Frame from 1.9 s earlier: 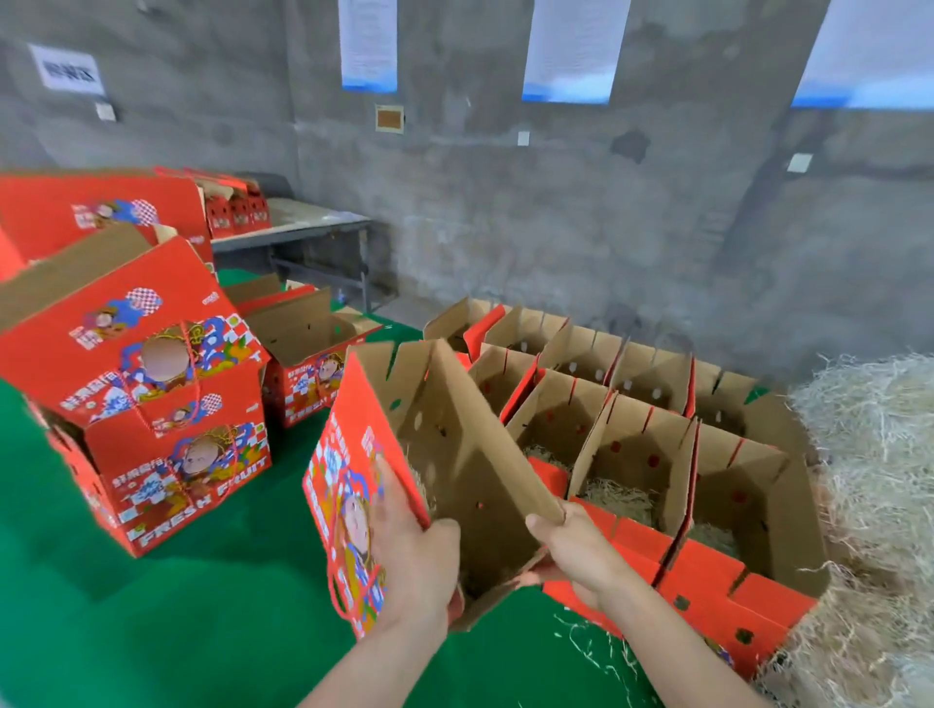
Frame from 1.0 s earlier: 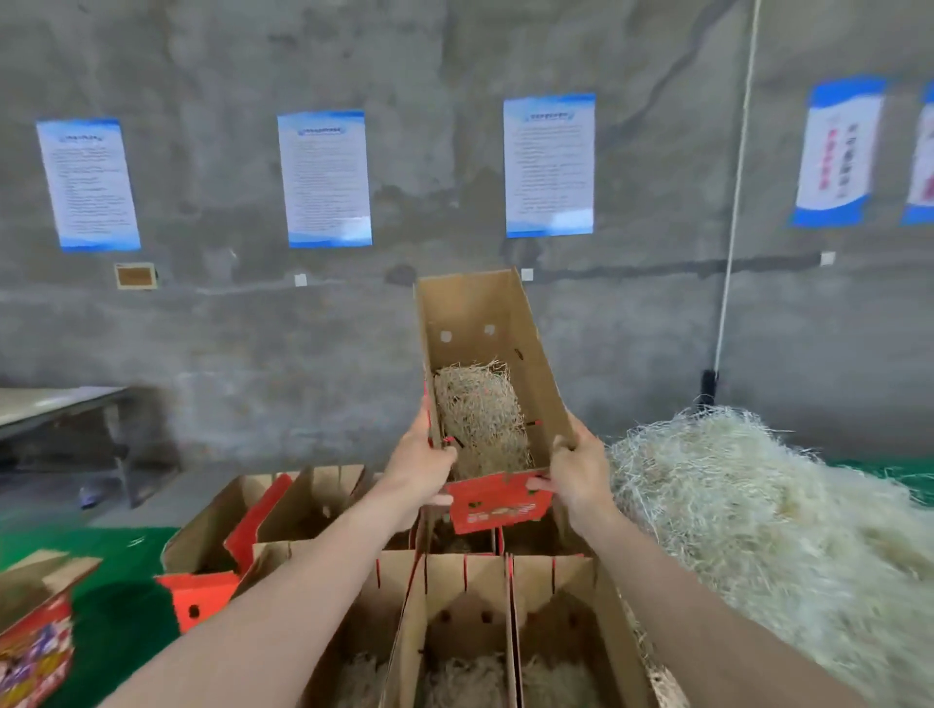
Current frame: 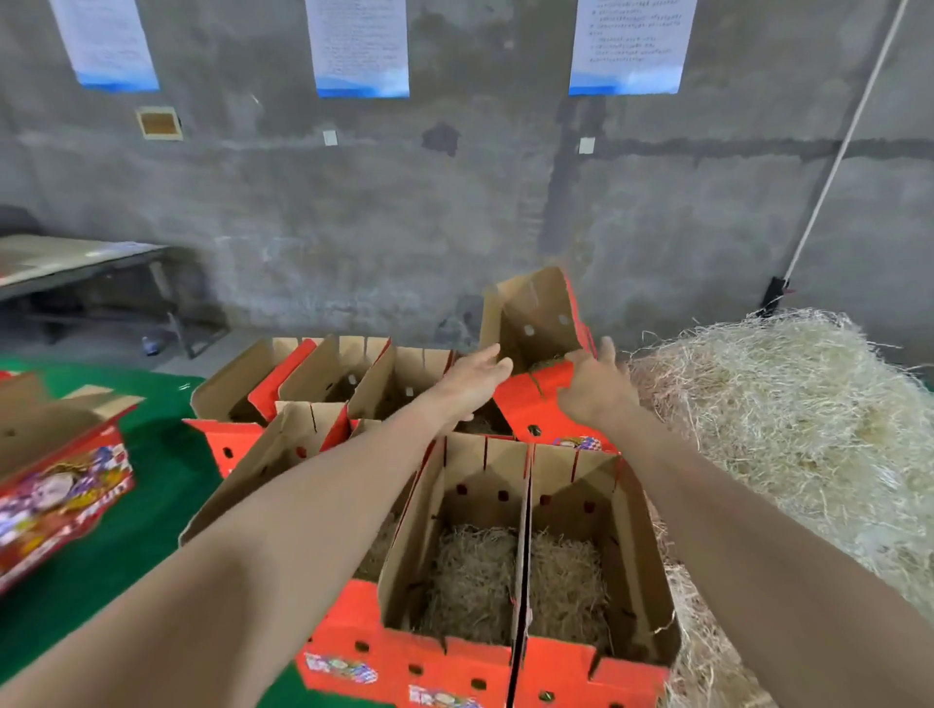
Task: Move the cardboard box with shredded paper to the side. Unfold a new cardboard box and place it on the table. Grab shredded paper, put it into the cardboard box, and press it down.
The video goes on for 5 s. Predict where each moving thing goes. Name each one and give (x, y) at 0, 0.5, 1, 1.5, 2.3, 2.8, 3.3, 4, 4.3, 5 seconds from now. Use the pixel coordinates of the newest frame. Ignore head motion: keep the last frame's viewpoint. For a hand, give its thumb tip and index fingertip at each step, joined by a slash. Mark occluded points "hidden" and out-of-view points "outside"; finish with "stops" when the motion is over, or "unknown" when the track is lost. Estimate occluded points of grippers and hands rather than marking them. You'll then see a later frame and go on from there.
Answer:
left hand: (509, 356)/(499, 341) (246, 450)/(219, 486) outside outside outside outside outside outside outside outside/(725, 672)
right hand: (570, 391)/(569, 359) (298, 414)/(303, 427) outside outside outside (62, 662)/(51, 674) outside outside outside outside/(886, 687)

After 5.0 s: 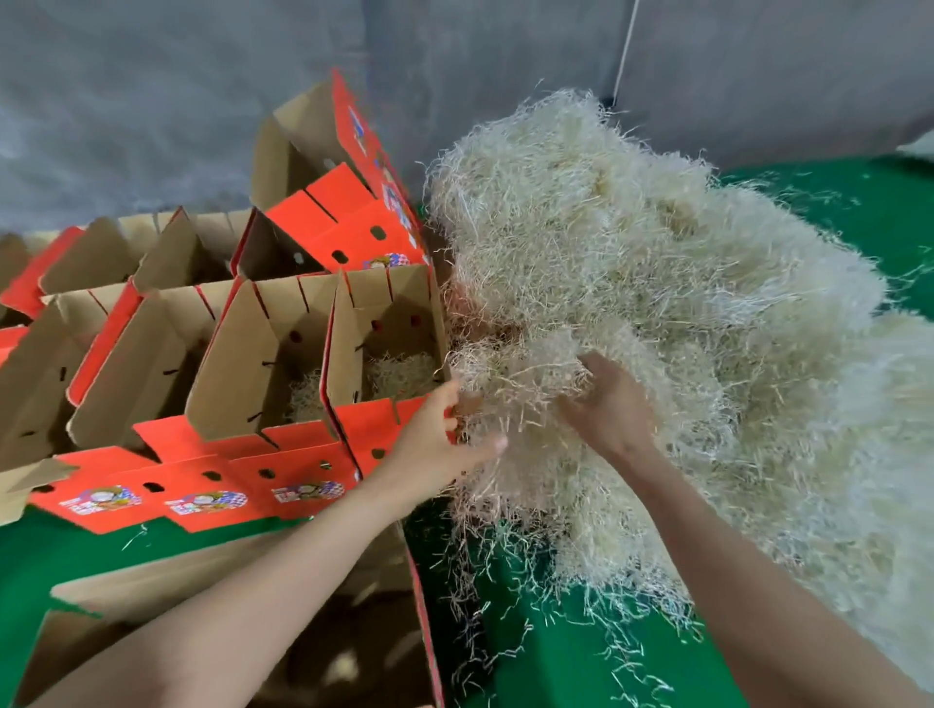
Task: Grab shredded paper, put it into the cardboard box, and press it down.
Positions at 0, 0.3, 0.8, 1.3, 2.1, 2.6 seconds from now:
bunch of pale shredded paper: (522, 387) (529, 387) (542, 411) (566, 374) (549, 339) (530, 323)
left hand: (514, 440)/(464, 371) (556, 332)/(542, 362) (503, 413)/(504, 412) (505, 353)/(472, 323) (556, 358)/(553, 351) (554, 329)/(552, 320)
right hand: (556, 397)/(576, 352) (508, 417)/(501, 361) (605, 412)/(616, 383) (622, 296)/(635, 294) (618, 368)/(599, 335) (638, 319)/(663, 245)

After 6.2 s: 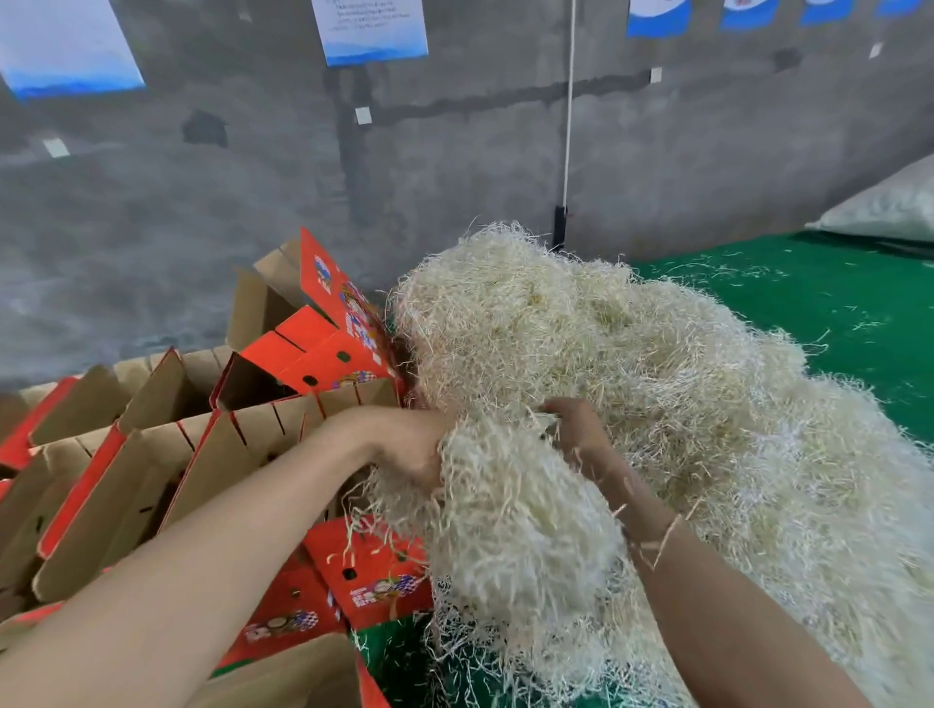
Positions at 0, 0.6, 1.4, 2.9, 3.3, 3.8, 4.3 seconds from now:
bunch of pale shredded paper: (511, 511) (476, 418) (467, 336) (478, 421) (470, 411) (484, 394) (487, 416)
left hand: (443, 498)/(460, 481) (425, 412)/(412, 370) (418, 375)/(387, 316) (445, 417)/(461, 441) (448, 395)/(456, 396) (464, 376)/(477, 389) (479, 421)/(482, 423)
right hand: (556, 429)/(537, 409) (546, 439)/(548, 428) (521, 357)/(523, 350) (520, 432)/(511, 440) (511, 412)/(508, 419) (503, 448)/(505, 415) (534, 436)/(545, 405)

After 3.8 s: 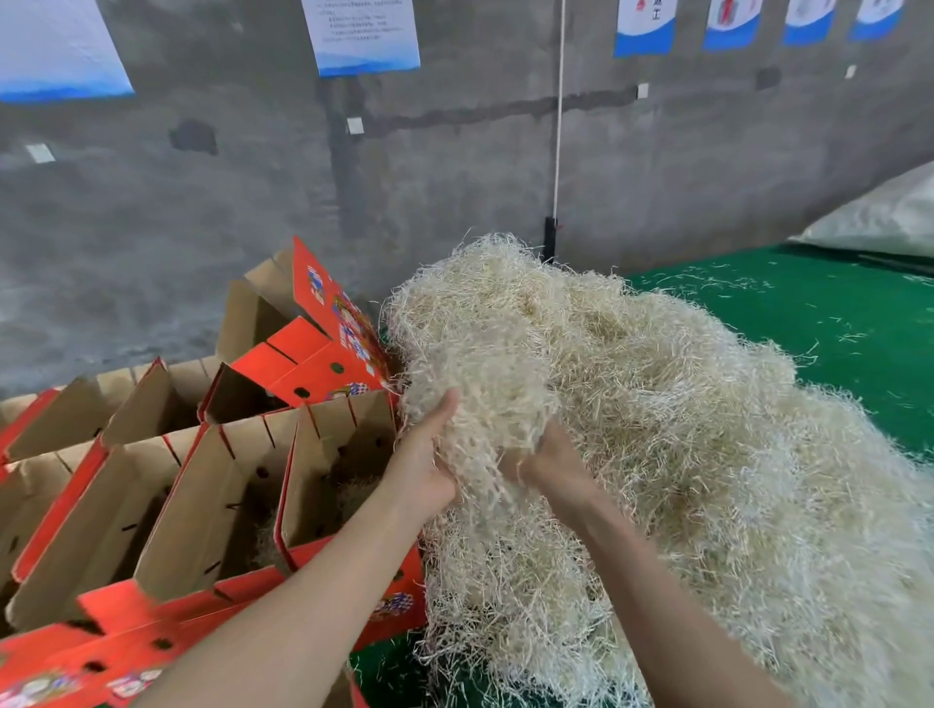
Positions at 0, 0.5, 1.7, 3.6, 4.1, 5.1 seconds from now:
bunch of pale shredded paper: (482, 409) (485, 430) (458, 423) (466, 423) (447, 350) (132, 669)
left hand: (462, 391)/(475, 404) (477, 436)/(479, 438) (425, 402)/(435, 411) (453, 412)/(438, 386) (412, 347)/(408, 321) outside/(118, 648)
right hand: (501, 463)/(502, 429) (532, 451)/(543, 418) (526, 483)/(545, 446) (525, 459)/(516, 457) (610, 510)/(608, 521) (192, 671)/(195, 616)

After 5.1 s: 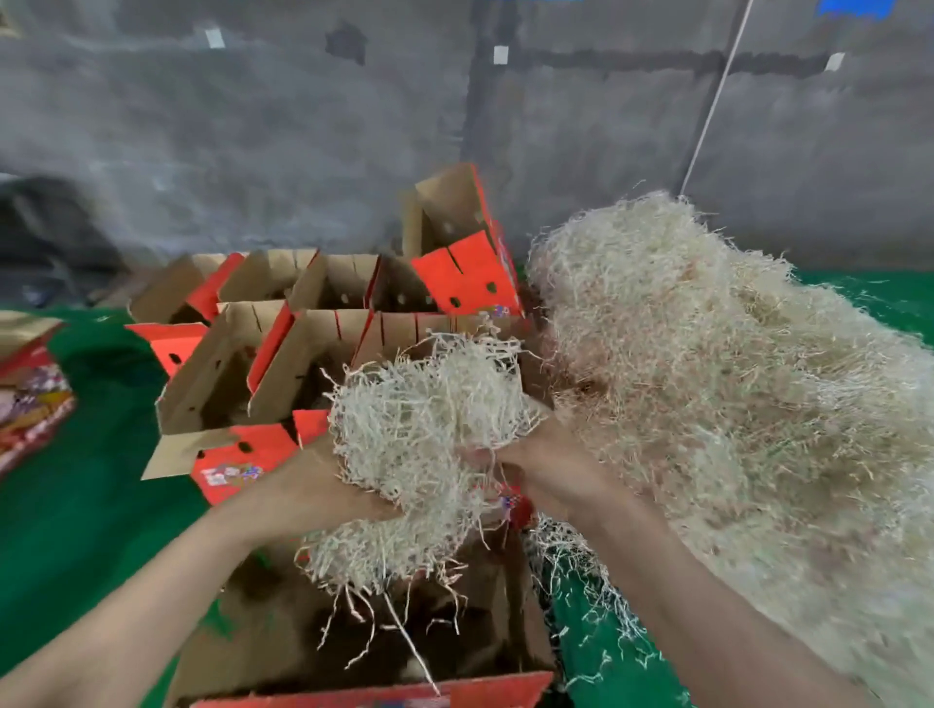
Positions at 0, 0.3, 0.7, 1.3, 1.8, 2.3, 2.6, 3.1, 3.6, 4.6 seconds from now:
bunch of pale shredded paper: (423, 453) (360, 553) (349, 607) (342, 606) (360, 578) (349, 581) (391, 577) (380, 590) (378, 589) (366, 591)
left hand: (407, 509)/(415, 435) (315, 574)/(328, 543) (361, 590)/(355, 562) (354, 585)/(342, 546) (364, 534)/(357, 547) (311, 545)/(329, 531) (332, 615)/(326, 541) (276, 634)/(334, 555) (315, 562)/(307, 530) (366, 590)/(367, 553)
right hand: (462, 467)/(476, 429) (415, 582)/(408, 478) (371, 638)/(366, 556) (377, 605)/(355, 571) (371, 630)/(384, 543) (393, 621)/(390, 534) (452, 602)/(448, 508) (476, 585)/(448, 519) (468, 575)/(460, 539) (401, 636)/(408, 572)

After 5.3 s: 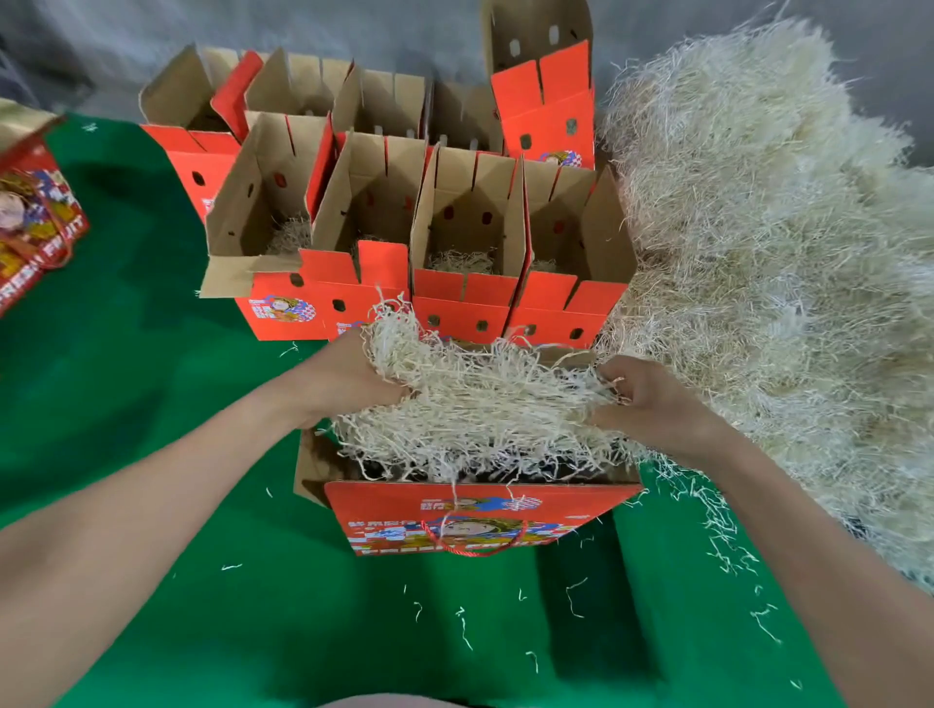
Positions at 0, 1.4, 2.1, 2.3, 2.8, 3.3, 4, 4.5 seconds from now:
bunch of pale shredded paper: (474, 409) (485, 418) (463, 424) (470, 437) (463, 479) (463, 483) (452, 483) (445, 489)
left hand: (412, 391)/(418, 357) (415, 418)/(406, 374) (418, 412)/(387, 370) (412, 427)/(403, 437) (408, 458)/(395, 460) (414, 444)/(410, 452) (400, 519)/(402, 513) (381, 508)/(385, 501)
right hand: (575, 414)/(578, 385) (556, 374)/(588, 373) (512, 392)/(535, 387) (538, 438)/(540, 394) (508, 454)/(518, 450) (483, 463)/(464, 472) (501, 509)/(494, 504) (504, 500)/(502, 498)

